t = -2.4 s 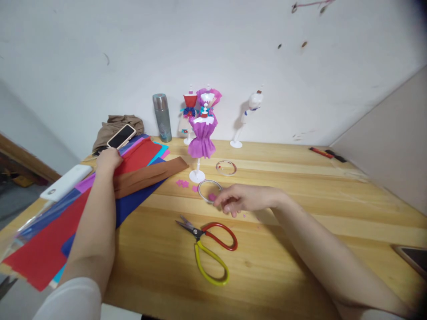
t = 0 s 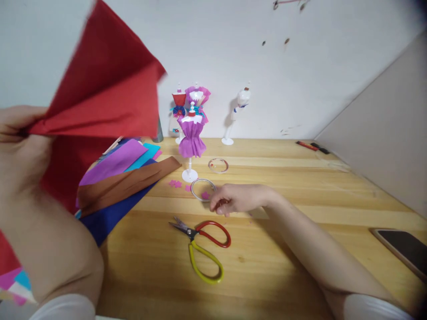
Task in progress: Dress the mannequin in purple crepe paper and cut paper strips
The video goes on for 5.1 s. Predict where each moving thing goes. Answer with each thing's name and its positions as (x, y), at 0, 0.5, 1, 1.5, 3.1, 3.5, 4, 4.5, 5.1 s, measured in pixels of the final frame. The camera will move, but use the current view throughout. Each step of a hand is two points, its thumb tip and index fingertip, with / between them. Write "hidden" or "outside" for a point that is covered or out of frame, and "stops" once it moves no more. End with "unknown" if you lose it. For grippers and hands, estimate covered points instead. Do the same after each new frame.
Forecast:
red crepe paper sheet: hidden hidden (155, 229) (154, 213) (164, 202) stops
scissors with red and yellow handles: (199, 242) (199, 242) (199, 242) (199, 242) (199, 242) (200, 245) (260, 236) (264, 215) (268, 193)
thin roll of tape: (204, 190) (201, 191) (216, 186) (228, 186) hidden (242, 188) stops
right hand: (217, 218)/(217, 221) (201, 202)/(201, 205) (223, 196)/(222, 197) (235, 191)/(236, 196) (221, 171)/(218, 172) (211, 258)/(197, 241) (261, 265)/(235, 230) unknown

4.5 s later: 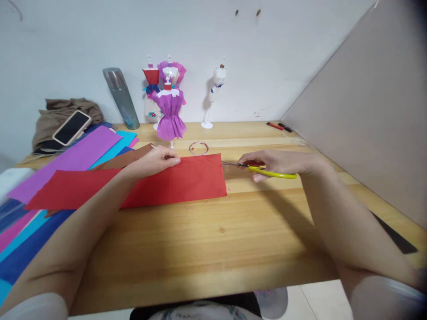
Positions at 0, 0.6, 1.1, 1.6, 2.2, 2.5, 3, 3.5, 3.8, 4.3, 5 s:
red crepe paper sheet: (141, 187) (142, 186) (144, 187) (144, 188) (144, 188) (145, 188) (144, 188) (130, 188) (131, 189) (129, 188) (133, 189)
scissors with red and yellow handles: (240, 187) (243, 167) (243, 168) (243, 171) (246, 168) (245, 170) (258, 166) (234, 174) (233, 179) (237, 173) (245, 165)
left hand: (180, 161)/(170, 167) (181, 160)/(167, 166) (184, 160)/(167, 165) (185, 163)/(168, 167) (185, 160)/(169, 167) (185, 161)/(168, 167) (184, 162)/(172, 169) (198, 171)/(199, 163) (199, 170)/(194, 178) (184, 152)/(171, 168) (226, 207)/(226, 184)

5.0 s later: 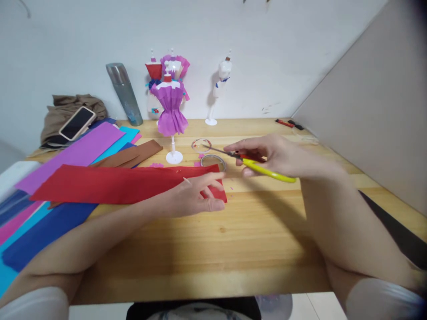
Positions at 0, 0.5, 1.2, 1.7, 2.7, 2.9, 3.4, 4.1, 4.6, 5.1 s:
red crepe paper sheet: (130, 184) (130, 184) (130, 184) (137, 185) (144, 187) stops
scissors with red and yellow handles: (248, 162) (198, 168) (213, 175) (269, 139) (260, 163) (258, 163) (267, 162) (258, 169) (251, 169) (250, 168)
left hand: (226, 205)/(227, 181) (205, 158)/(201, 171) (215, 172)/(203, 172) unknown
right hand: (232, 173)/(219, 158) (220, 153)/(211, 144) (238, 203)/(200, 171) (284, 145)/(252, 148) (250, 177)/(241, 166) (250, 177)/(240, 165) (257, 176)/(246, 165) (251, 184)/(239, 171) (244, 185)/(233, 174) (241, 182)/(240, 176)

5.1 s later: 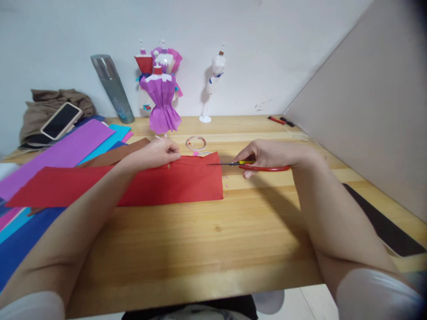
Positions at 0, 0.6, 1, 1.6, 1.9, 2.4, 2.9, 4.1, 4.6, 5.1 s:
scissors with red and yellow handles: (245, 165) (240, 167) (234, 168) (234, 168) (233, 167) (231, 167) (224, 170) hidden (216, 170) (212, 169)
right hand: (236, 180)/(234, 174) (232, 183)/(221, 170) (226, 184)/(215, 174) (227, 183)/(216, 175) (226, 182)/(216, 174) (224, 184)/(218, 176) (215, 186)/(216, 178) unknown

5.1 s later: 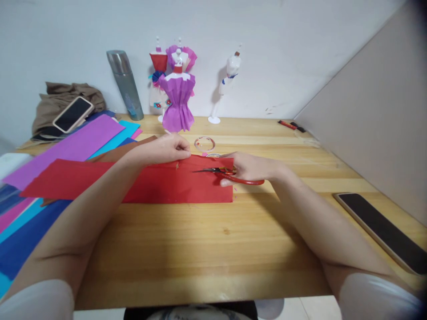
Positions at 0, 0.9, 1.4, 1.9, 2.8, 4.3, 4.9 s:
scissors with red and yellow handles: (223, 171) (215, 170) (219, 171) (221, 169) (221, 169) (207, 170) (208, 169)
left hand: (187, 157)/(179, 160) (185, 158)/(179, 160) (186, 158)/(179, 161) (186, 158)/(180, 161) (185, 157)/(179, 161) (185, 157)/(180, 161) (187, 166)/(179, 166)

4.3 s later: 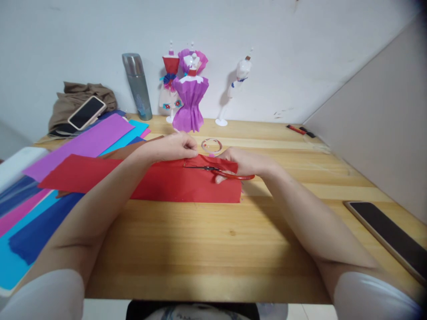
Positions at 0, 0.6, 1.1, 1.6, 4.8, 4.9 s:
left hand: (194, 156)/(189, 160) (195, 166)/(187, 165) (190, 161)/(182, 158) (191, 162)/(185, 163) unknown

